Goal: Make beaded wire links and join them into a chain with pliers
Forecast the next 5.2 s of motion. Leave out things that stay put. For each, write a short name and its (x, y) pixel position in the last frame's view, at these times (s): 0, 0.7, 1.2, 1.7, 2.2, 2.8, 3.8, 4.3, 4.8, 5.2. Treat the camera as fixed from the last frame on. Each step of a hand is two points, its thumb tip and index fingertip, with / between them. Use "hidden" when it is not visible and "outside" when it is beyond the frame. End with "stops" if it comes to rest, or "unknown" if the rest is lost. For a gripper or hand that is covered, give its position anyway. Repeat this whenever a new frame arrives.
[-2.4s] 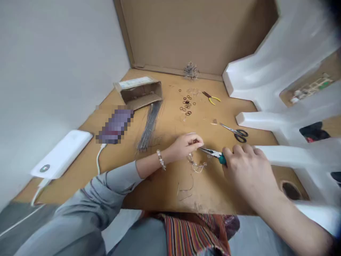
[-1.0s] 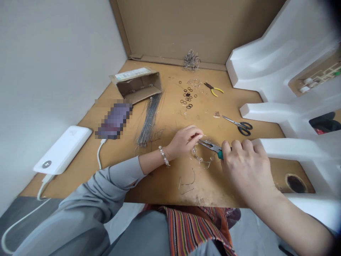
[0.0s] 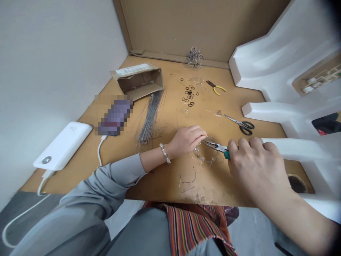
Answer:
beaded wire link chain: (204, 152) (204, 153) (204, 154) (204, 154) (202, 145) (200, 145) (196, 147) (196, 148) (196, 146) (196, 149)
left hand: (205, 136)/(205, 138) (205, 137)/(205, 139) (205, 138)/(205, 139) (206, 141)/(207, 141) (198, 130)/(199, 133) (196, 139)/(191, 137) (197, 133)/(192, 138) (199, 134)/(197, 140) (191, 143)/(205, 133) (190, 144)/(198, 141)
right hand: (240, 153)/(238, 155) (237, 152)/(234, 155) (239, 151)/(236, 155) (241, 151)/(237, 156) (232, 152)/(235, 149) (227, 149)/(234, 146) (204, 139)/(200, 138) (204, 138)/(200, 136) (203, 138)/(200, 135) (201, 140)/(197, 138)

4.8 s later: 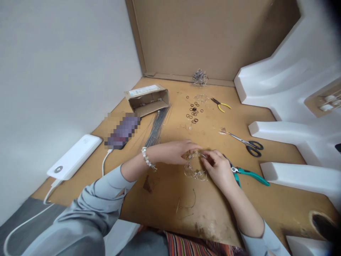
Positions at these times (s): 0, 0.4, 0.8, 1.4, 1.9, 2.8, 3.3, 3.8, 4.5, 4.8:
beaded wire link chain: (196, 166) (196, 169) (196, 170) (199, 173) (200, 173) (199, 171) (197, 170) stops
thin piece of wire: hidden hidden hidden hidden hidden hidden hidden hidden (174, 126) (189, 130)
left hand: (189, 163)/(205, 153) (190, 163)/(198, 160) (189, 181)/(198, 161) (195, 179)/(197, 164) (197, 179)/(198, 162) (196, 180)/(193, 164) (202, 187)/(194, 163) (199, 156)/(189, 159) (167, 125)/(172, 125) (183, 135)/(185, 136)
right hand: (205, 158)/(201, 154) (202, 159)/(198, 157) (200, 160)/(198, 157) (201, 160)/(199, 157) (200, 161)/(198, 157) (208, 160)/(204, 153) (206, 166)/(203, 163) (209, 162)/(203, 156) (219, 143)/(215, 140) (207, 138)/(206, 143)

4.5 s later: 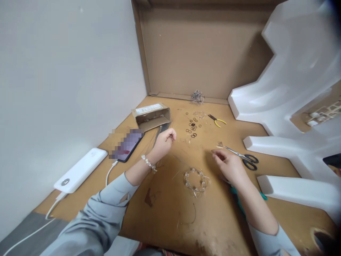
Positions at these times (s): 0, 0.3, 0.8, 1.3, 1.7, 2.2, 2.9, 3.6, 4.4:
thin piece of wire: (175, 141) (188, 145) (199, 145) (203, 147) (206, 144) (211, 145) (213, 144) (212, 143) (217, 147)
left hand: (168, 140)/(173, 140) (182, 149)/(185, 150) (189, 150)/(191, 150) (201, 148)/(198, 151) (204, 146)/(203, 148) (210, 146)/(206, 146) (215, 145)/(210, 146) stops
right hand: (215, 156)/(211, 154) (204, 152)/(204, 156) (208, 151)/(204, 152) (208, 150)/(204, 152) (206, 147)/(205, 151) (213, 148)/(213, 149) (215, 145)/(213, 149) (212, 146)/(213, 149) (231, 160)/(231, 158)

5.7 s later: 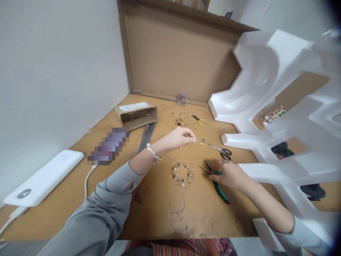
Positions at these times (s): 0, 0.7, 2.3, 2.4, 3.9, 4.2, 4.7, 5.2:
teal-handled needle-nose pliers: (216, 179) (220, 175) (229, 159) (229, 159) hidden (231, 164) (233, 163) (227, 161)
thin piece of wire: (198, 142) (198, 150) (198, 155) (198, 156) (202, 158) (204, 159) (201, 152) (198, 151)
left hand: (198, 141)/(195, 142) (195, 152)/(197, 151) (198, 153)/(196, 157) (198, 153)/(196, 157) (201, 156)/(197, 162) (202, 156)/(200, 163) (197, 152)/(194, 156) (200, 146)/(194, 152)
right hand: (211, 176)/(212, 164) (221, 181)/(219, 179) (236, 160)/(227, 151) (236, 160)/(227, 151) unknown

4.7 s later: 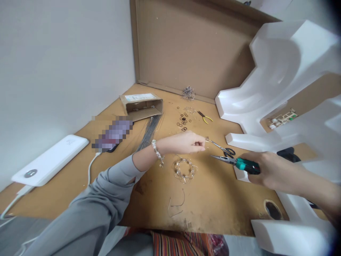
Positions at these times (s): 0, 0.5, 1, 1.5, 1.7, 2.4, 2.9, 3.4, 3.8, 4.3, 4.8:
teal-handled needle-nose pliers: (239, 164) (234, 162) (231, 159) (230, 159) (231, 160) (224, 170) (212, 168) (223, 163) stops
thin piece of wire: (207, 149) (203, 148) (202, 150) (201, 150) (203, 150) (205, 141) (209, 145) (202, 156) (197, 157) (193, 156) (192, 159)
left hand: (203, 149)/(200, 153) (207, 143)/(200, 148) (207, 145)/(200, 150) (208, 145)/(200, 150) (208, 144)/(200, 148) (203, 139)/(197, 143) (206, 148)/(198, 151) (200, 158)/(193, 158) (198, 159)/(191, 160) (183, 163)/(183, 161) (190, 165)/(189, 164)
right hand: (253, 168)/(247, 171) (243, 164)/(236, 151) (240, 162)/(232, 150) (237, 162)/(232, 152) (239, 165)/(232, 154) (226, 178)/(225, 174) (211, 171)/(211, 162) (204, 156)/(201, 155) (198, 160)/(196, 159) (198, 156)/(199, 159) (194, 158)/(194, 162)

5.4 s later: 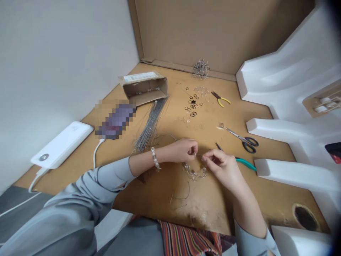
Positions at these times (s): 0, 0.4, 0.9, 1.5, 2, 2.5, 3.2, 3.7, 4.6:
thin piece of wire: (199, 156) (198, 156) (203, 153) (207, 151) (201, 150) (203, 150) hidden hidden (203, 154)
left hand: (191, 157)/(195, 155) (192, 155)/(195, 154) (194, 156)/(201, 153) (202, 151)/(205, 151) (201, 147)/(202, 147) (201, 149)/(204, 151) (201, 153)/(209, 152) (202, 160)/(210, 159) (203, 151)/(204, 151)
right hand: (204, 158)/(204, 162) (204, 160)/(203, 166) (206, 155)/(205, 158) (210, 152)/(209, 150) (201, 163)/(203, 166) (205, 160)/(202, 157) (205, 158)/(205, 158) (206, 161)/(204, 160) (205, 160)/(201, 159)

